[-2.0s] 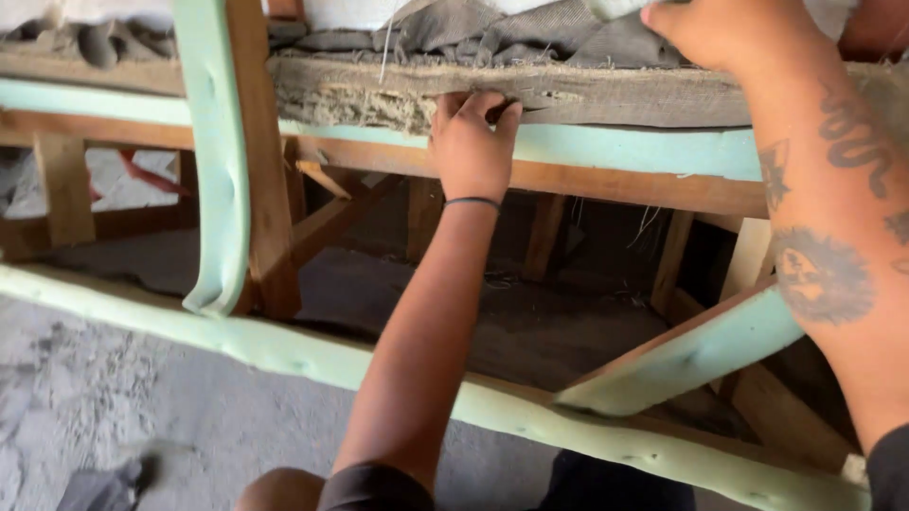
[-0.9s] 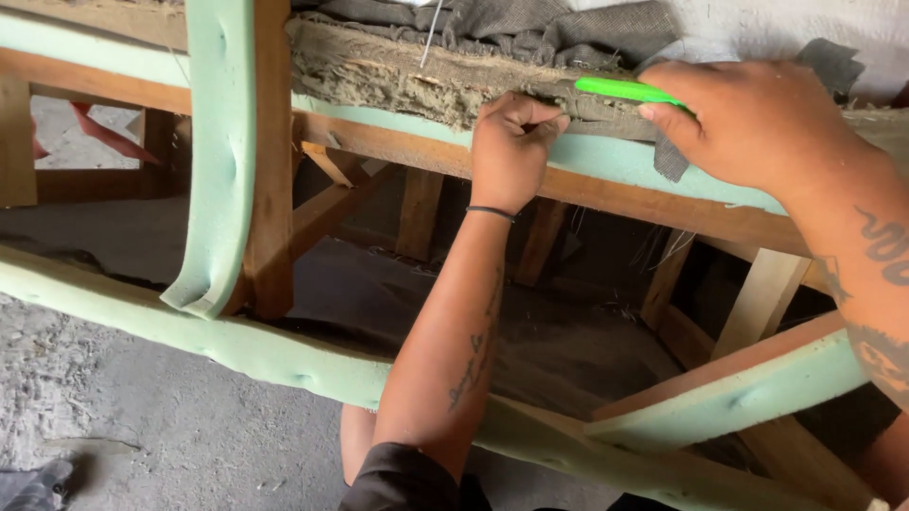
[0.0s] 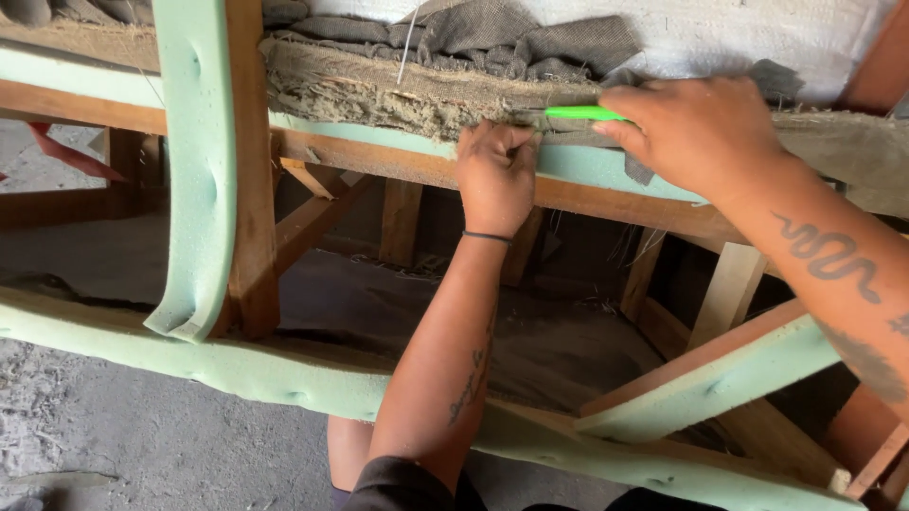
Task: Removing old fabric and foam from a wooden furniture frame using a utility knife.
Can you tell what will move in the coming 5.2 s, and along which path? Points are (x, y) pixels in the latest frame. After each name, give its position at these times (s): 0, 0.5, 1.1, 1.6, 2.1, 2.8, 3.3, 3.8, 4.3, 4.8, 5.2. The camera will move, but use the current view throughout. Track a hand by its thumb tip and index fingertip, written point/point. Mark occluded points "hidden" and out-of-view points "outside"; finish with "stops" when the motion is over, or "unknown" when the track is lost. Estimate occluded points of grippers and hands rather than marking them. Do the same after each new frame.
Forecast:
green utility knife: (589, 114) (631, 94) (667, 92) (626, 114) (606, 112) (620, 104) (660, 126) (627, 122) (658, 131) (636, 124) (718, 123)
left hand: (533, 139)/(536, 155) (531, 146)/(532, 146) (549, 117)/(550, 131) (544, 130)/(543, 146) (546, 131)/(544, 148) (546, 148)/(538, 161) (536, 153)/(541, 160) (556, 135)/(562, 139) (545, 150)/(552, 160) (544, 154)/(551, 164) (594, 146)/(592, 121)
right hand: (607, 127)/(623, 114) (647, 110)/(652, 92) (672, 118)/(680, 102) (642, 129)/(652, 120) (634, 124)/(649, 117) (644, 125)/(661, 118) (682, 146)/(713, 146) (653, 145)/(661, 134) (678, 149)/(702, 150) (659, 140)/(678, 139) (731, 144)/(728, 117)

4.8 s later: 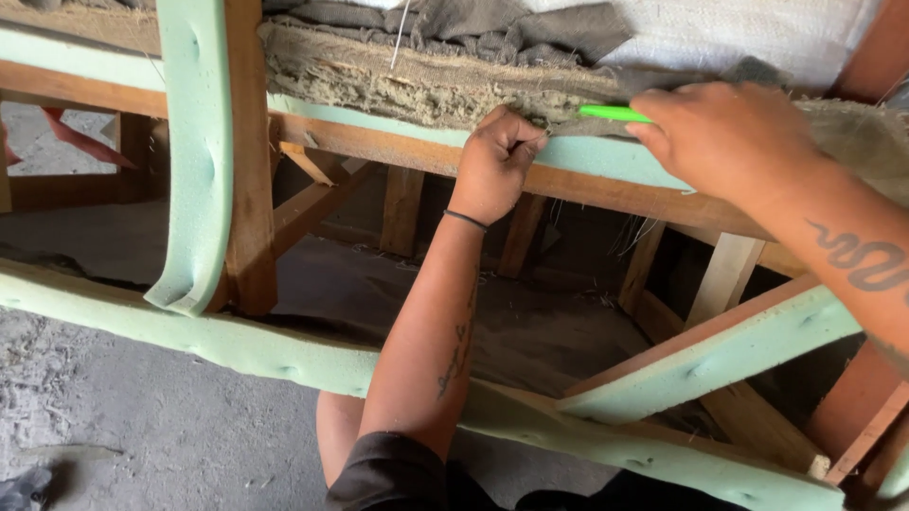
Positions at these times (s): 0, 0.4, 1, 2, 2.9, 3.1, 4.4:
green utility knife: (619, 114) (698, 112) (704, 86) (759, 29) (767, 20) (757, 28) (687, 147)
grey fabric scrap: (646, 82) (646, 82) (646, 82) (692, 75) (672, 56) (673, 68) (672, 48)
left hand: (529, 142)/(535, 152) (577, 135)/(575, 110) (580, 124)/(585, 134) (574, 131)/(590, 132) (592, 127)/(589, 127) (615, 125)/(595, 73) (649, 56)/(645, 56)
right hand: (641, 129)/(660, 129) (709, 133)/(708, 106) (688, 117)/(700, 127) (727, 84)/(737, 39) (699, 57)/(738, 51) (694, 62)/(732, 61) (684, 158)/(673, 174)

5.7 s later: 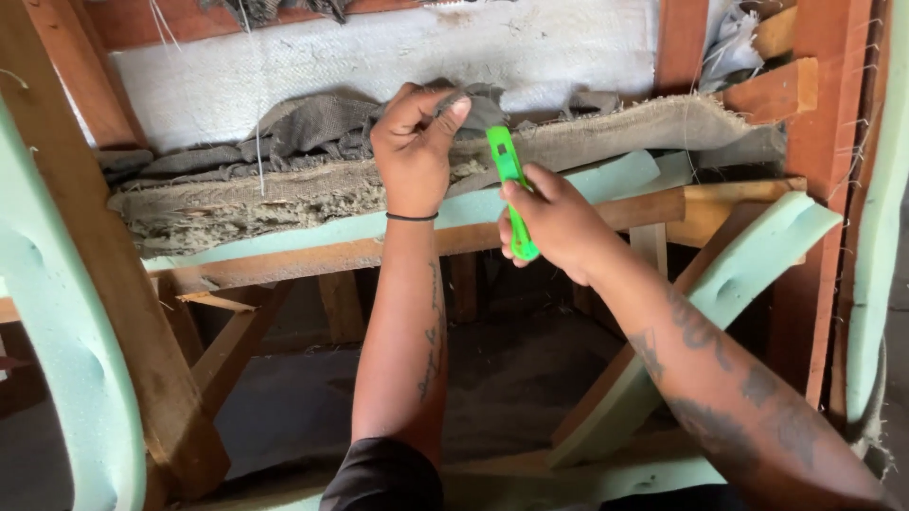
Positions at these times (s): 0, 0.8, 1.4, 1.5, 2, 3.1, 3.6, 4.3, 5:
green utility knife: (510, 177) (507, 182) (498, 187) (511, 158) (625, 100) (582, 162) (544, 166) (541, 157) (532, 166)
grey fabric scrap: (477, 105) (445, 98) (410, 104) (399, 100) (484, 335) hidden hidden hidden hidden
left hand: (463, 98)/(462, 93) (416, 100)/(414, 93) (373, 102)/(381, 121) (365, 99)/(371, 115) (406, 163)/(479, 175) (475, 178)/(476, 177) (471, 181)/(474, 179) (473, 188)/(470, 197) (475, 196)/(470, 205)
right hand: (506, 183)/(509, 200) (502, 183)/(490, 189) (493, 196)/(484, 197) (509, 166)/(498, 163) (650, 70)/(605, 122) (600, 182)/(587, 151) (571, 186)/(563, 163) (564, 160)/(587, 167) (558, 163)/(576, 166)

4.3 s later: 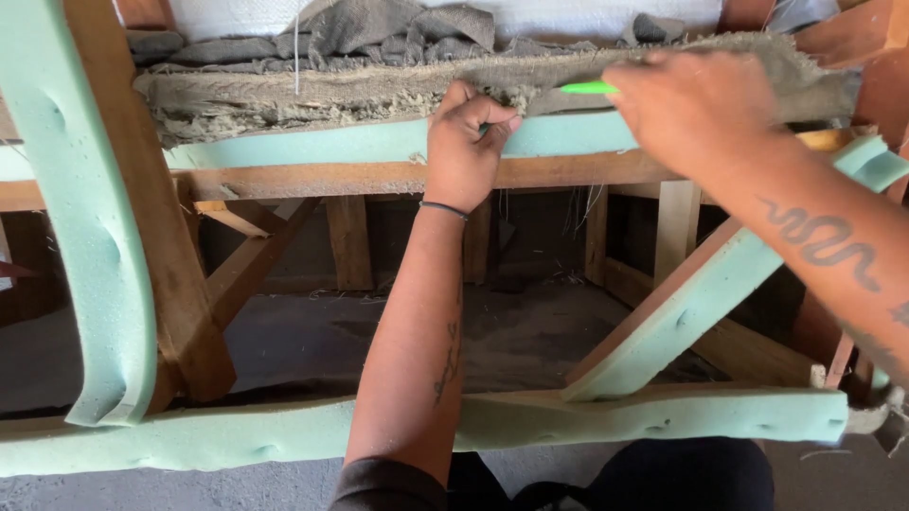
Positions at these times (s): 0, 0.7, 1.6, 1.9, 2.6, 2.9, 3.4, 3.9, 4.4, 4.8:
green utility knife: (591, 88) (579, 99) (607, 92) (586, 90) (692, 73) (615, 89) (662, 91) (635, 98) (733, 72) (646, 94)
left hand: (514, 117)/(510, 126) (516, 124)/(511, 133) (533, 111)/(535, 111) (535, 113)/(534, 118) (532, 114)/(535, 114) (552, 119)/(550, 101) (548, 120)/(549, 135) (553, 125)/(555, 134) (548, 127)/(550, 138) (539, 127)/(558, 127)
right hand: (616, 91)/(638, 102) (607, 97)/(625, 103) (627, 102)/(623, 92) (611, 93)/(613, 90) (717, 80)/(726, 76) (641, 94)/(643, 85) (698, 93)/(717, 95) (661, 103)/(695, 105) (779, 92)/(805, 87) (677, 104)/(708, 108)

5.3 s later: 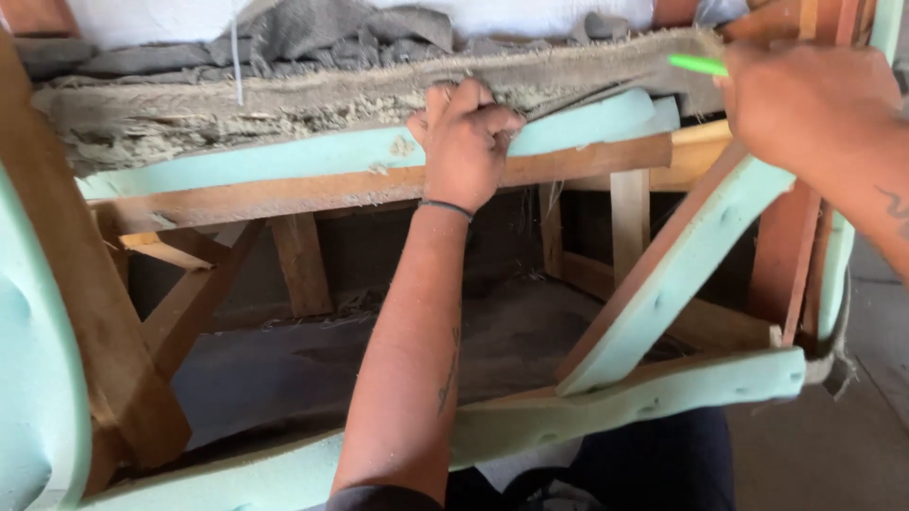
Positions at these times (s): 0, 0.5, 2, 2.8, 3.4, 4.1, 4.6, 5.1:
green utility knife: (700, 65) (619, 78) (634, 90) (712, 65) (637, 90) (684, 91) (641, 95) (637, 101)
left hand: (504, 117)/(516, 130) (500, 120)/(518, 127) (547, 123)/(570, 131) (538, 137)/(556, 143) (542, 137)/(566, 135) (539, 136)/(561, 141) (533, 142)/(556, 143) (568, 124)/(575, 104)
right hand: (737, 74)/(753, 72) (647, 89)/(671, 84) (655, 98)/(660, 84) (765, 106)/(755, 69) (659, 102)/(688, 97) (745, 113)/(724, 69) (706, 121)/(696, 98) (703, 119)/(690, 96)

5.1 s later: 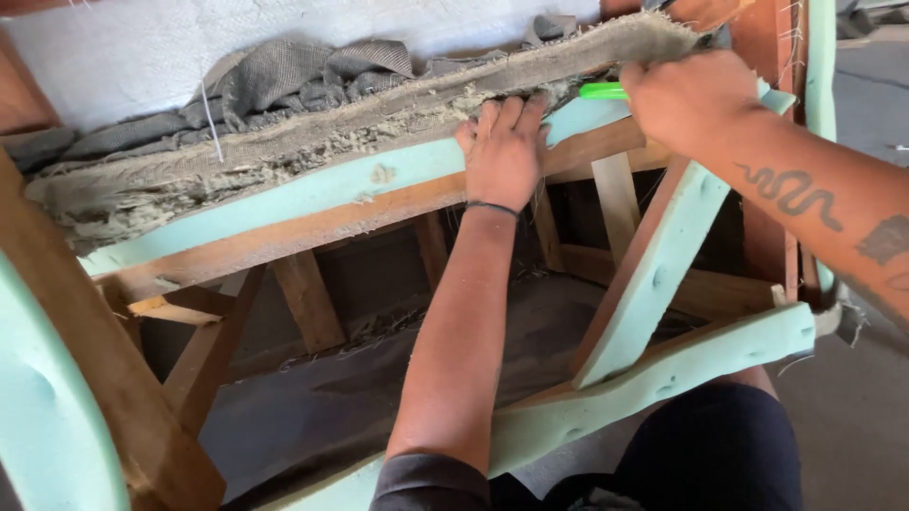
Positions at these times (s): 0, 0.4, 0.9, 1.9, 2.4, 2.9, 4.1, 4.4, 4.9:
green utility knife: (604, 92) (634, 82) (644, 69) (703, 40) (690, 42) (694, 42) (723, 39) (712, 40) (722, 46)
left hand: (541, 127)/(543, 106) (515, 148)/(532, 146) (514, 148)/(532, 142) (583, 132)/(579, 106) (548, 110)/(576, 72) (614, 118)/(583, 82) (612, 119)/(591, 78) (612, 123)/(583, 89) (590, 112)/(581, 101)
right hand: (671, 99)/(654, 79) (694, 96)/(691, 78) (702, 83)/(694, 56) (707, 60)/(718, 56) (700, 71)/(726, 61) (700, 69)/(726, 64) (734, 55)/(732, 49) (721, 57)/(724, 52) (731, 58)/(728, 55)

